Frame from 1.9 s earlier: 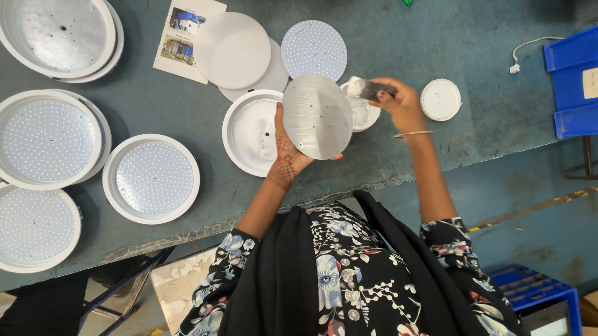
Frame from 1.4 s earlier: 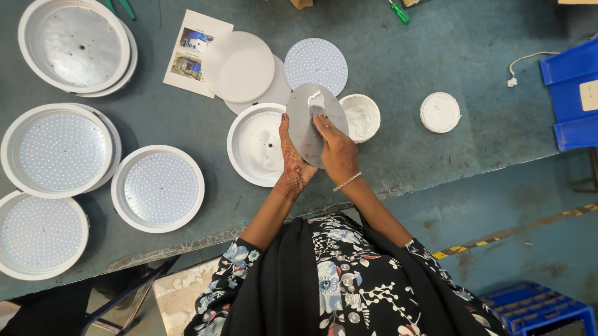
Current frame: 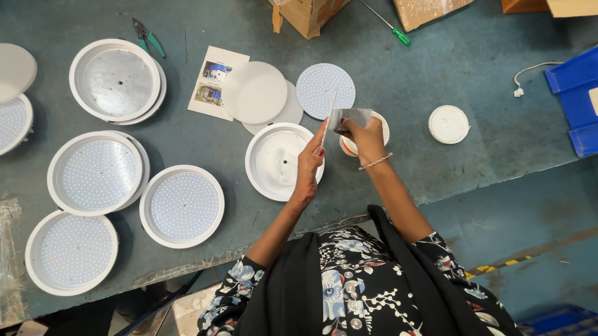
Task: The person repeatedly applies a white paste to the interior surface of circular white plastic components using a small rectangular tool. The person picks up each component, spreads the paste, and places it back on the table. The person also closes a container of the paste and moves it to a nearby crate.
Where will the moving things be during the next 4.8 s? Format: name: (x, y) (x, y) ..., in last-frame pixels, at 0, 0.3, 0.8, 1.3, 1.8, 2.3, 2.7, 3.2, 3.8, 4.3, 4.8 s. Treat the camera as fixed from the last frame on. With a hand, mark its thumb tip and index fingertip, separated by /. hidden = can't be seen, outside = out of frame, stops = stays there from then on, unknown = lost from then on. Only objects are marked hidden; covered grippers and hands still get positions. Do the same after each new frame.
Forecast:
metal scraper: (351, 119) (355, 112) (354, 105) (331, 132) (319, 140) (357, 135) (338, 135) (340, 132) (323, 136) (330, 122) (338, 114)
round aluminium-backed LED board: (328, 126) (327, 126) (326, 132) (315, 129) (315, 128) (316, 123) (309, 113) (315, 105) (313, 117) (313, 119) (307, 118)
left hand: (321, 149)/(324, 123) (319, 144)/(323, 127) (312, 134)/(325, 134) (293, 121)/(318, 117) (291, 111)/(319, 109) (285, 103)/(321, 103) (288, 106)/(317, 102) (316, 117)/(310, 94) (290, 124)/(309, 112) stops
right hand: (345, 120)/(344, 118) (344, 117)/(342, 114) (343, 109)/(349, 108) (323, 132)/(322, 120) (316, 139)/(310, 125) (350, 137)/(341, 125) (332, 140)/(331, 130) (330, 141)/(340, 138) (326, 139)/(317, 127) (332, 125)/(324, 112) (332, 116)/(330, 108)

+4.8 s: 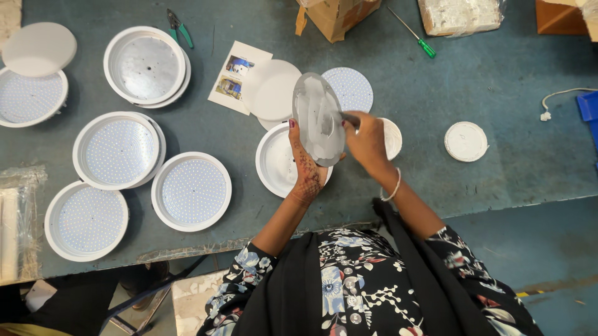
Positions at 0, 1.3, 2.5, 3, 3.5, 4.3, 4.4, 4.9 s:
metal scraper: (349, 119) (347, 90) (330, 149) (337, 171) (363, 176) (335, 158) (347, 128) (342, 150)
round aluminium-backed LED board: (319, 119) (319, 125) (340, 123) (336, 131) (322, 131) (319, 125) stops
left hand: (304, 122)/(321, 116) (307, 131)/(322, 125) (314, 102)/(339, 100) (312, 105)/(340, 107) (293, 107)/(327, 110) (285, 104)/(316, 102) (290, 106)/(319, 105) (288, 108)/(317, 105)
right hand: (343, 120)/(342, 112) (335, 95)/(345, 105) (335, 150)/(327, 135) (333, 172)/(326, 157) (365, 173)/(349, 166) (344, 162)/(335, 150) (349, 132)/(340, 122) (342, 151)/(334, 140)

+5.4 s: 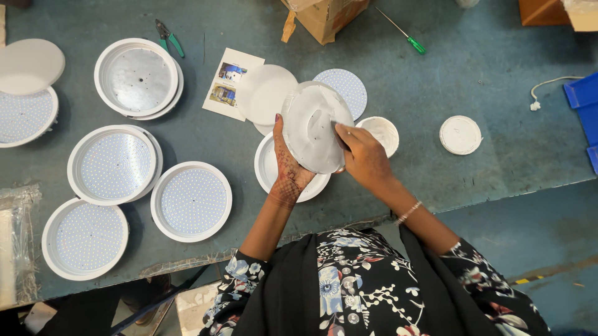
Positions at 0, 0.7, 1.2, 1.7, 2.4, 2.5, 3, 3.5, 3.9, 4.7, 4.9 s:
metal scraper: (339, 134) (312, 165) (390, 111) (429, 109) (440, 81) (432, 76) (452, 98) (414, 139) (376, 140) (378, 137) (382, 133)
round aluminium-backed LED board: (318, 127) (304, 135) (293, 160) (296, 162) (189, 197) (186, 200) stops
round white lamp housing: (291, 165) (291, 165) (291, 165) (292, 162) (187, 198) (184, 201) stops
round white lamp housing: (136, 77) (136, 77) (136, 77) (136, 77) (136, 77) (136, 77) (136, 77) (133, 73) (150, 76) (266, 152) (271, 155)
left hand: (279, 114)/(311, 111) (266, 123)/(298, 116) (318, 187)/(306, 156) (270, 158)/(258, 150) (164, 225)/(172, 230) (160, 225)/(168, 231) (110, 145)/(98, 144) (106, 85)/(95, 86) (115, 105)/(111, 106) (243, 167)/(240, 177) (248, 169)/(244, 173)
right hand: (346, 146)/(339, 126) (325, 169)/(305, 157) (389, 118)/(389, 110) (427, 116)/(431, 112) (443, 97)/(443, 93) (438, 97)/(439, 91) (453, 110)/(457, 103) (414, 140)/(414, 138) (384, 147)/(374, 147) (378, 145)/(372, 136) (377, 138)/(378, 131)

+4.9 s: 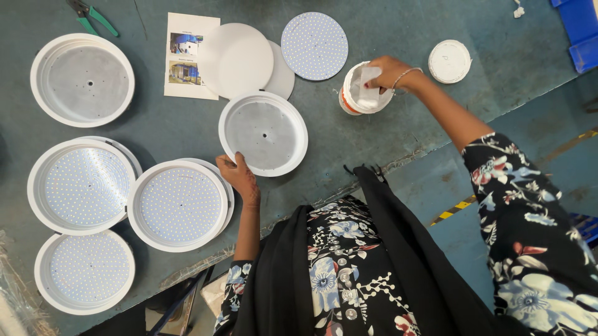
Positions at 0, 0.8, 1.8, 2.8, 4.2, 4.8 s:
metal scraper: (370, 78) (304, 108) (299, 100) (285, 147) (303, 135) (300, 119)
round white lamp housing: (263, 133) (281, 130) (282, 134) (275, 123) (282, 133) (282, 134)
left hand: (238, 153)/(234, 158) (247, 122)/(249, 142) (263, 123)/(269, 126) (242, 98)/(241, 122) (254, 118)/(258, 139) (255, 122)/(258, 142)
right hand: (366, 85)/(365, 77) (311, 115)/(301, 104) (295, 102)/(297, 100) (305, 152)/(286, 150) (306, 140)/(298, 132) (301, 123)/(301, 117)

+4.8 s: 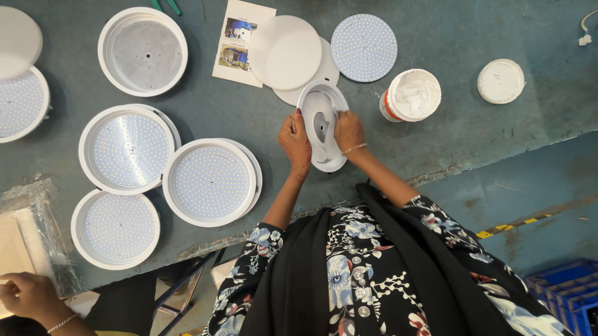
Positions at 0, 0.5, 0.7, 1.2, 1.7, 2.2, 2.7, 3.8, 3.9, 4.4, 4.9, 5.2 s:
metal scraper: (337, 117) (329, 92) (313, 106) (324, 141) (315, 148) (324, 130) (343, 135) (347, 133) (352, 115) (344, 119) (323, 109) (440, 64)
left hand: (297, 112)/(297, 131) (294, 112)/(294, 131) (293, 108)/(290, 128) (287, 102)/(286, 122) (286, 101)/(286, 124) (286, 102)/(286, 125) (286, 107)/(285, 128) (286, 114)/(290, 135) (288, 116)/(290, 136) (290, 122)/(292, 143) (285, 114)/(284, 132) (308, 81)/(287, 70)
right hand: (337, 121)/(339, 116) (324, 99)/(330, 96) (312, 110)/(308, 99) (335, 147)/(320, 139) (324, 153)/(312, 143) (332, 135)/(322, 125) (345, 141)/(339, 132) (346, 139)/(338, 131) (350, 121)/(346, 113) (342, 123)/(347, 124) (322, 112)/(324, 110) (435, 66)/(432, 68)

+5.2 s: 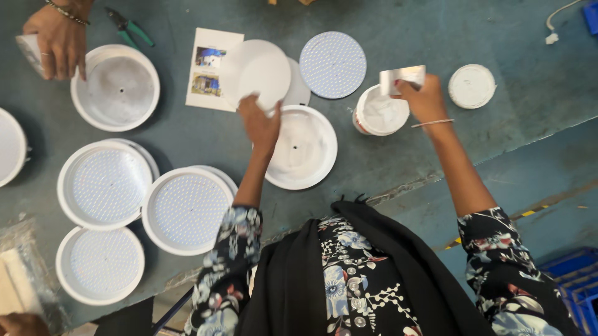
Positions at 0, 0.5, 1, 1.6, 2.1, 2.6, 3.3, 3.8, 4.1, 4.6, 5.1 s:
metal scraper: (403, 80) (430, 90) (425, 77) (341, 41) (316, 66) (344, 60) (367, 104) (380, 100) (395, 91) (396, 70) (351, 118)
round aluminium-backed LED board: (333, 64) (329, 68) (333, 57) (307, 100) (284, 136) (320, 136) (323, 156) (331, 150) (337, 149) (348, 129) (350, 130)
left hand: (279, 104)/(257, 95) (361, 82)/(332, 36) (364, 61)/(337, 36) (253, 105)/(274, 92) (223, 160)/(261, 128) (263, 169)/(308, 121) (301, 196)/(308, 153) (303, 181)/(317, 142) (308, 175)/(323, 138) (316, 150)/(337, 117) (326, 149)/(333, 121)
right hand: (398, 83)/(397, 84) (428, 90)/(428, 89) (424, 79)/(421, 75) (348, 41)/(341, 37) (325, 66)/(315, 61) (354, 60)/(341, 57) (373, 106)/(369, 104) (382, 101)/(374, 99) (397, 91)/(389, 91) (405, 70)/(391, 66) (371, 134)/(353, 123)

